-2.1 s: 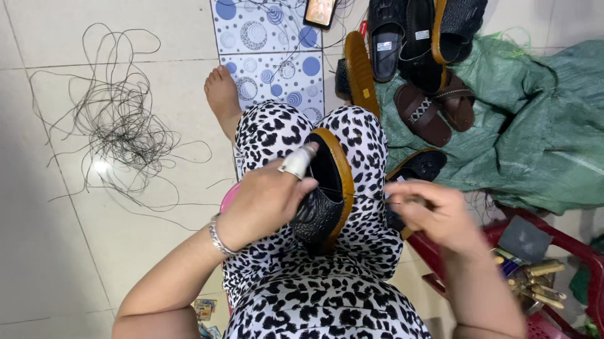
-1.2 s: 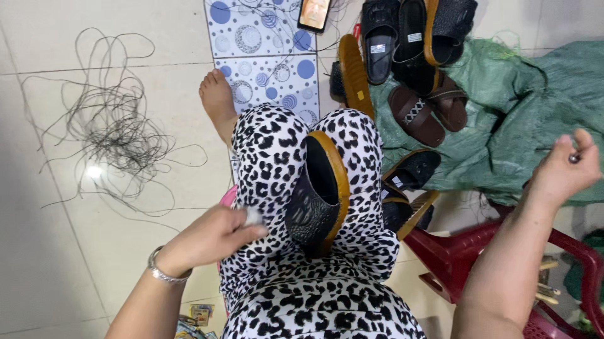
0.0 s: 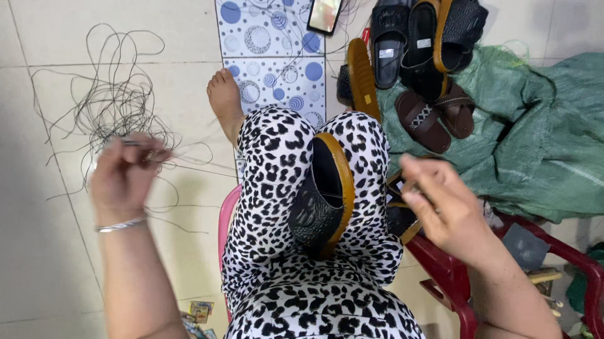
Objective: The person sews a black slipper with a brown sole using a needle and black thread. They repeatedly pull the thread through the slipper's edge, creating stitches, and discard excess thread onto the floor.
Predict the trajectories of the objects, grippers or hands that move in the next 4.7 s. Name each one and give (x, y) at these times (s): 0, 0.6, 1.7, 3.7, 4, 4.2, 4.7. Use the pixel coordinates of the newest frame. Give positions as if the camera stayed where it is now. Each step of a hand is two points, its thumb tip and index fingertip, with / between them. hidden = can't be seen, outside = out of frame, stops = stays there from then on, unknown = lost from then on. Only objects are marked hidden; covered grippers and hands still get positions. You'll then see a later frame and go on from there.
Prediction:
sewing awl needle: (417, 188) (385, 196) (358, 195) (396, 215) (420, 185) (410, 176) (383, 187)
black sewing thread: (208, 167) (329, 190) (322, 188) (232, 141) (326, 191) (324, 186) (324, 191)
left hand: (149, 157)/(149, 170) (338, 180)/(336, 158) (321, 189)/(323, 181) (134, 84)/(168, 87) (258, 144)/(232, 137) (283, 190)/(292, 178) (278, 146)/(276, 125)
right hand: (406, 194)/(398, 158) (392, 212)/(361, 192) (348, 201)/(350, 183) (391, 184)/(380, 209) (394, 175)/(386, 196) (391, 195)/(391, 155) (385, 202)/(358, 184)

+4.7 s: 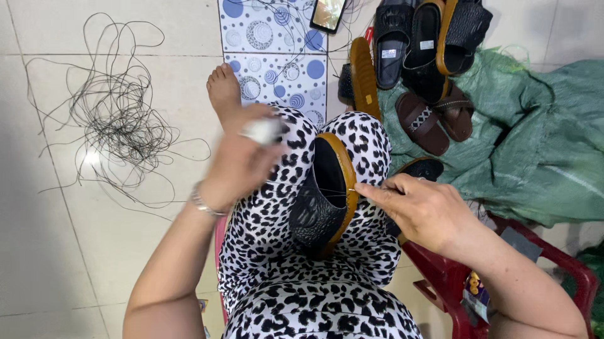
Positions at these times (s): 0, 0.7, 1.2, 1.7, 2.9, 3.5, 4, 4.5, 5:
black slipper with brown sole: (323, 196) (323, 196) (327, 196) (331, 190) (330, 177) (332, 179) (331, 190) (329, 193) (325, 194)
sewing awl needle: (385, 189) (365, 190) (355, 187) (355, 186) (356, 183) (352, 181) (350, 184) (401, 208) (396, 217)
black sewing thread: (326, 191) (326, 191) (336, 187) (339, 184) hidden (334, 179) (340, 184) (366, 184) (363, 207)
left hand: (280, 145)/(278, 123) (290, 198)/(286, 185) (348, 215)/(321, 203) (347, 199)/(321, 198) (351, 190)/(330, 202) (334, 216)/(332, 216) (339, 200)/(327, 201) (340, 172)/(339, 169) (323, 181)/(328, 159)
right hand: (386, 204)/(360, 185) (362, 196)/(360, 184) (359, 196)/(359, 185) (359, 193)/(365, 186) (355, 188)/(367, 187) (356, 188)/(365, 186) (369, 195)/(356, 181) (389, 185)/(390, 211) (369, 212)/(350, 202)

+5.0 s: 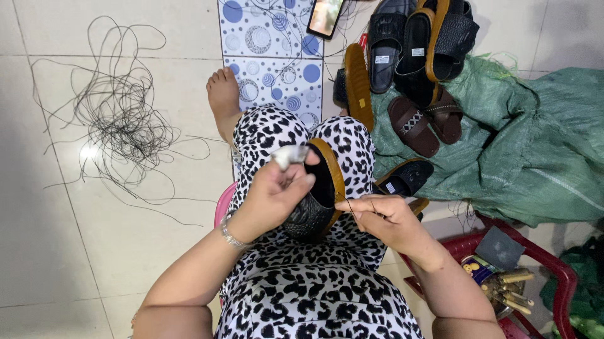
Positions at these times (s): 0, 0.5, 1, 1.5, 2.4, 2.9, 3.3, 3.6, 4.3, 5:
sewing awl needle: (379, 215) (510, 164) (367, 195) (398, 185) (369, 183) (340, 179) (342, 181) (340, 180) (342, 184) (382, 207)
black sewing thread: (349, 205) (317, 190) (234, 112) (352, 181) (319, 188) (328, 182) (322, 184) (326, 178) (319, 180) (352, 185)
left hand: (314, 181)/(319, 161) (282, 203)/(264, 205) (193, 73)/(240, 75) (354, 199)/(342, 182) (330, 172)/(330, 154) (335, 197)/(308, 198) (318, 214)/(309, 220) (326, 206)/(324, 207) (317, 186)/(319, 170) (332, 174)/(324, 176)
right hand: (355, 210)/(338, 201) (542, 135)/(542, 135) (352, 199)/(345, 193) (373, 179)/(368, 180) (370, 194)/(353, 185) (343, 183)/(350, 179) (344, 181)/(341, 173) (342, 184)/(340, 172) (344, 188)/(340, 169) (372, 182)/(372, 200)

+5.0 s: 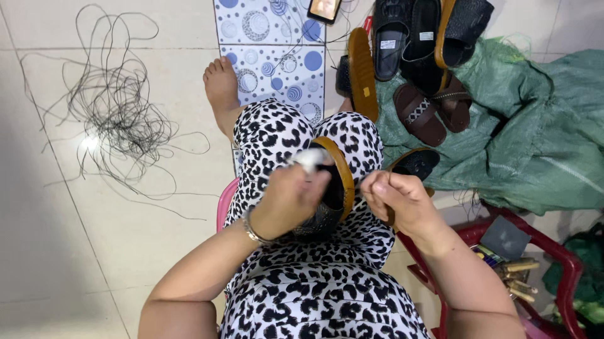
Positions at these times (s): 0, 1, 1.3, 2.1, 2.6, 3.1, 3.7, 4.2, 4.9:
sewing awl needle: (389, 213) (380, 199) (386, 200) (382, 185) (350, 187) (351, 188) (420, 186) (396, 179) (402, 175)
black sewing thread: (357, 189) (320, 165) (280, 152) (317, 175) (321, 188) (330, 186) (369, 187) (360, 176) (342, 161)
left hand: (337, 179)/(328, 180) (250, 147)/(292, 128) (197, 82)/(233, 96) (232, 139)/(236, 130) (338, 177)/(322, 167) (325, 185)/(314, 188) (313, 190)/(319, 183) (325, 163)/(325, 152) (298, 134)/(295, 126)
right hand: (378, 186)/(378, 205) (357, 202)/(346, 180) (384, 158)/(384, 195) (378, 197)/(353, 181) (357, 198)/(361, 189) (352, 197)/(362, 193) (435, 202)/(405, 177) (377, 177)/(372, 176) (376, 172)/(372, 177)

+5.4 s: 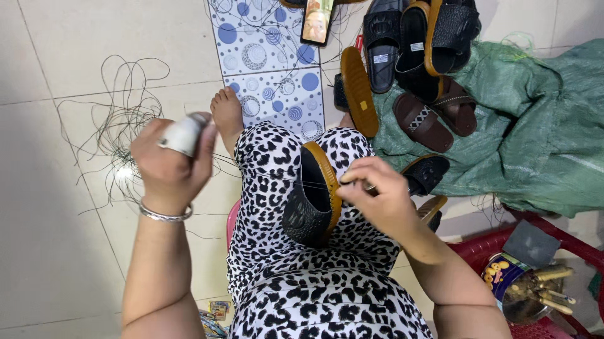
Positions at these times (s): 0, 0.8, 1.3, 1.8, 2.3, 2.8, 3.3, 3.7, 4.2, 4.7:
sewing awl needle: (371, 187) (381, 188) (365, 180) (331, 183) (365, 190) (377, 221) (376, 206) (375, 193) (374, 178) (362, 184)
black sewing thread: (260, 174) (192, 181) (298, 190) (318, 186) (330, 184) (339, 196) (321, 190) (315, 186) (303, 173) (217, 189)
left hand: (207, 122)/(199, 116) (71, 159)/(45, 144) (211, 154)/(188, 134) (319, 195)/(305, 172) (322, 196)/(318, 192) (308, 172)/(305, 170) (297, 197)/(302, 183) (252, 181)/(276, 177) (232, 115)/(252, 122) (151, 166)/(134, 174)
right hand: (343, 185)/(345, 181) (373, 199)/(350, 186) (363, 190)/(341, 186) (337, 185)/(334, 182) (367, 196)/(353, 182) (356, 198)/(365, 214) (428, 141)/(420, 144) (386, 167)/(385, 164) (373, 154)/(370, 181) (366, 190)/(346, 176)

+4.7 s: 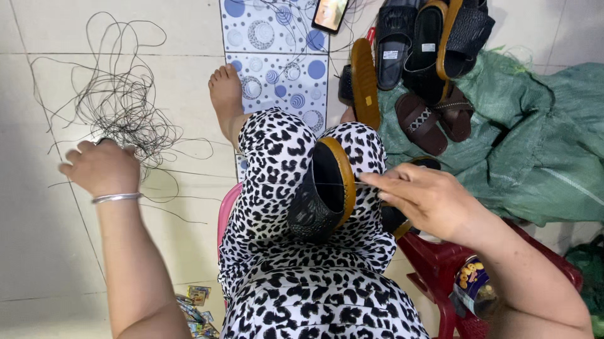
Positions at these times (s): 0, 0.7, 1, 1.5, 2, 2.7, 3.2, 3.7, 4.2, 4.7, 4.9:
sewing awl needle: (382, 187) (339, 180) (354, 184) (422, 188) (384, 220) (386, 191) (388, 171) (388, 176) (387, 177) (354, 181) (350, 180)
black sewing thread: (212, 175) (323, 181) (331, 183) (370, 185) (331, 187) (326, 177) (321, 168) (222, 159) (262, 167) (332, 180) (334, 179)
left hand: (142, 144)/(122, 151) (338, 167)/(334, 147) (331, 213)/(325, 205) (322, 177)/(324, 162) (297, 159)/(289, 138) (252, 158)/(275, 159) (190, 89)/(224, 95) (156, 133)/(154, 143) (352, 207)/(328, 136) (331, 197)/(320, 199) (334, 202)/(328, 200)
right hand: (385, 194)/(366, 177) (349, 186)/(351, 180) (356, 192)/(353, 175) (408, 200)/(391, 187) (381, 211)/(357, 206) (396, 170)/(399, 139) (387, 153)/(378, 175) (392, 187)/(372, 162) (391, 203)/(356, 171) (361, 185)/(357, 174) (358, 181)/(354, 174)

